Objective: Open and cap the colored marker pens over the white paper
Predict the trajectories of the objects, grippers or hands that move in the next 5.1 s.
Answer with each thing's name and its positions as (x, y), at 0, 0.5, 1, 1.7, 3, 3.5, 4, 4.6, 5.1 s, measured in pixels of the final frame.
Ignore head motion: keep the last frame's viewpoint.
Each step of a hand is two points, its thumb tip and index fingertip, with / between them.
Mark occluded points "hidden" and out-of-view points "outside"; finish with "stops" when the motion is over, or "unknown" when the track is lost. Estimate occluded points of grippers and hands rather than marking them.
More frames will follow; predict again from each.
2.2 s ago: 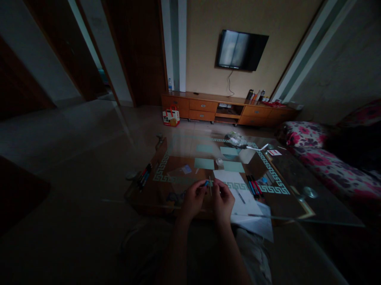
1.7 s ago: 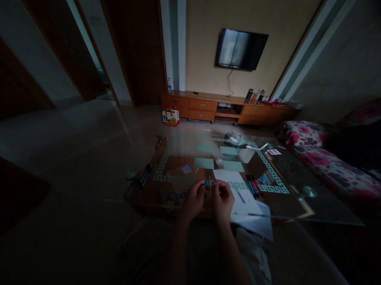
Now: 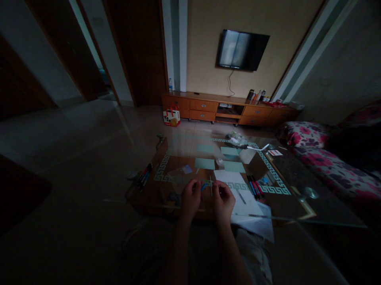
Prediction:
blue pen barrel: (203, 187) (205, 186) (206, 186) (209, 183) (196, 181) stops
thin white pen refill: (211, 185) (211, 183) (211, 181) (210, 179) hidden (205, 184) (204, 177) stops
left hand: (201, 182)/(202, 184) (203, 182)/(205, 186) (204, 182)/(206, 187) (211, 187)/(212, 184) (200, 182)/(196, 173) (200, 182)/(195, 173) (201, 181)/(197, 173) stops
right hand: (216, 185)/(215, 183) (214, 185)/(214, 182) (214, 186)/(212, 182) (213, 186)/(214, 179) (211, 195)/(210, 196) (210, 194)/(209, 197) (208, 186)/(206, 189) stops

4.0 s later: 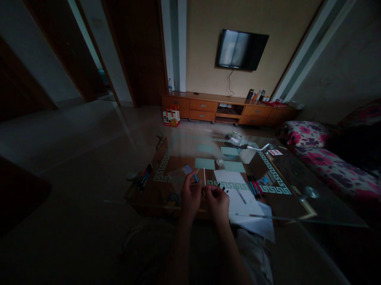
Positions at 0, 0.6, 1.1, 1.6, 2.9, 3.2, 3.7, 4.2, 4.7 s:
blue pen barrel: (196, 180) (197, 180) (198, 180) (204, 183) (210, 187) stops
thin white pen refill: (204, 177) (203, 177) (202, 177) (210, 178) (217, 185) (218, 185) stops
left hand: (201, 181)/(197, 173) (202, 183)/(199, 174) (203, 183)/(199, 173) (208, 186)/(207, 176) (213, 192)/(214, 188) (212, 193)/(215, 190) (210, 192)/(214, 186) (208, 189)/(212, 184) (208, 188)/(212, 184)
right hand: (208, 187)/(206, 190) (207, 188)/(206, 189) (206, 187)/(206, 188) (212, 185)/(212, 183) (232, 187)/(234, 184) (235, 187)/(238, 185) (222, 184)/(221, 183) (218, 183)/(216, 185) (217, 184)/(215, 185)

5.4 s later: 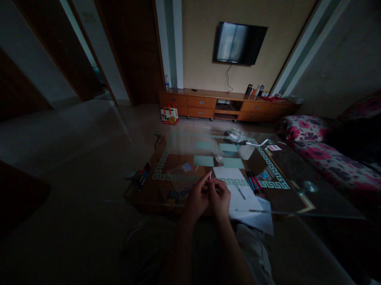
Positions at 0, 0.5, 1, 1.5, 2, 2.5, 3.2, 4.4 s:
blue pen barrel: (208, 183) (198, 180) (198, 180) (198, 180) (199, 180) (198, 180) (198, 180) (194, 180)
thin white pen refill: (210, 176) (197, 171) (196, 171) (197, 171) (197, 170) (197, 170) (197, 171) (192, 171)
left hand: (213, 188)/(211, 173) (204, 182)/(198, 174) (204, 181)/(199, 175) (204, 181)/(199, 175) (205, 182)/(199, 175) (205, 181)/(200, 175) (204, 182)/(200, 175) (199, 180)/(195, 175)
right hand: (212, 182)/(209, 181) (237, 185)/(238, 178) (223, 186)/(229, 179) (219, 184)/(226, 178) (215, 183)/(222, 178) (219, 185)/(223, 178) (213, 190)/(210, 187) (207, 189)/(206, 189)

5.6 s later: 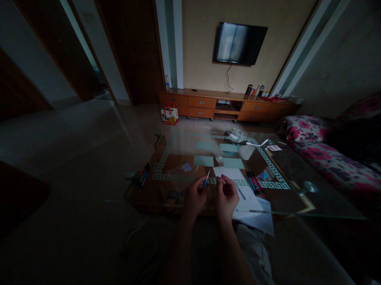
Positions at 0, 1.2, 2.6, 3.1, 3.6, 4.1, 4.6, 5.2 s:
thin white pen refill: (208, 174) (217, 182) (210, 174) (201, 171) (202, 171) (202, 171) (204, 172) (207, 173)
left hand: (208, 187)/(209, 178) (208, 192)/(216, 183) (210, 186)/(210, 177) (204, 181)/(201, 174) (205, 182)/(203, 174) (206, 182)/(203, 174) (206, 182)/(205, 175) (206, 183)/(207, 176)
right hand: (221, 181)/(222, 177) (226, 182)/(228, 177) (240, 183)/(237, 179) (231, 182)/(229, 177) (228, 180)/(226, 178) (221, 181)/(223, 179) (220, 182)/(225, 177) (223, 183)/(227, 179)

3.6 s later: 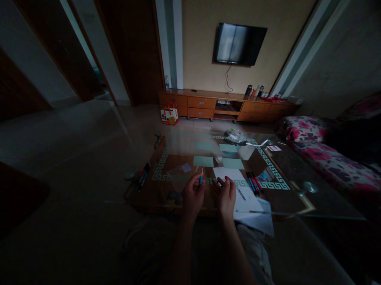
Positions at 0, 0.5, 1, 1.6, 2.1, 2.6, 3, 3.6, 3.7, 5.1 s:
thin white pen refill: (202, 172) (202, 172) (204, 172) (207, 174) (208, 179) (207, 181) (207, 181) (207, 182) (208, 182) hidden
black pen grip section: (217, 183) (217, 180) (217, 179) (217, 179) (218, 178) (218, 179) (218, 179) (217, 179) (215, 180) (208, 184)
left hand: (205, 182)/(203, 175) (206, 182)/(203, 175) (206, 182)/(205, 175) (206, 184)/(207, 176) (201, 188)/(208, 180) (200, 189)/(207, 181) (199, 189)/(207, 181) (199, 189)/(207, 182) (200, 189)/(208, 182) (206, 189)/(208, 186)
right hand: (228, 181)/(226, 178) (221, 181)/(223, 179) (220, 182)/(225, 177) (223, 183)/(227, 179) (228, 183)/(232, 179) (228, 183)/(233, 179) (228, 183)/(232, 179) (228, 181)/(232, 178) (227, 181)/(230, 177) (214, 183)/(217, 177)

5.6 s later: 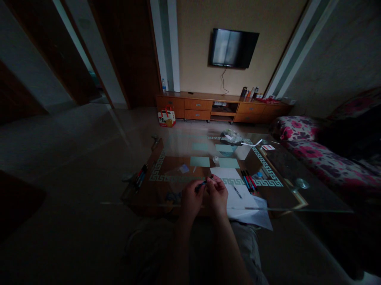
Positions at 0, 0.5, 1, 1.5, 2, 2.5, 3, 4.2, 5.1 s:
black pen grip section: (206, 182) (206, 185) (207, 178) (208, 176) (209, 177) (208, 176) (208, 177) (203, 174) (203, 174)
right hand: (210, 180)/(213, 176) (209, 180)/(212, 176) (210, 180)/(206, 176) (212, 179)/(208, 179) (212, 180)/(208, 178) (211, 180)/(206, 178) (210, 179)/(206, 178) (230, 185)/(227, 180) (227, 184)/(224, 181)

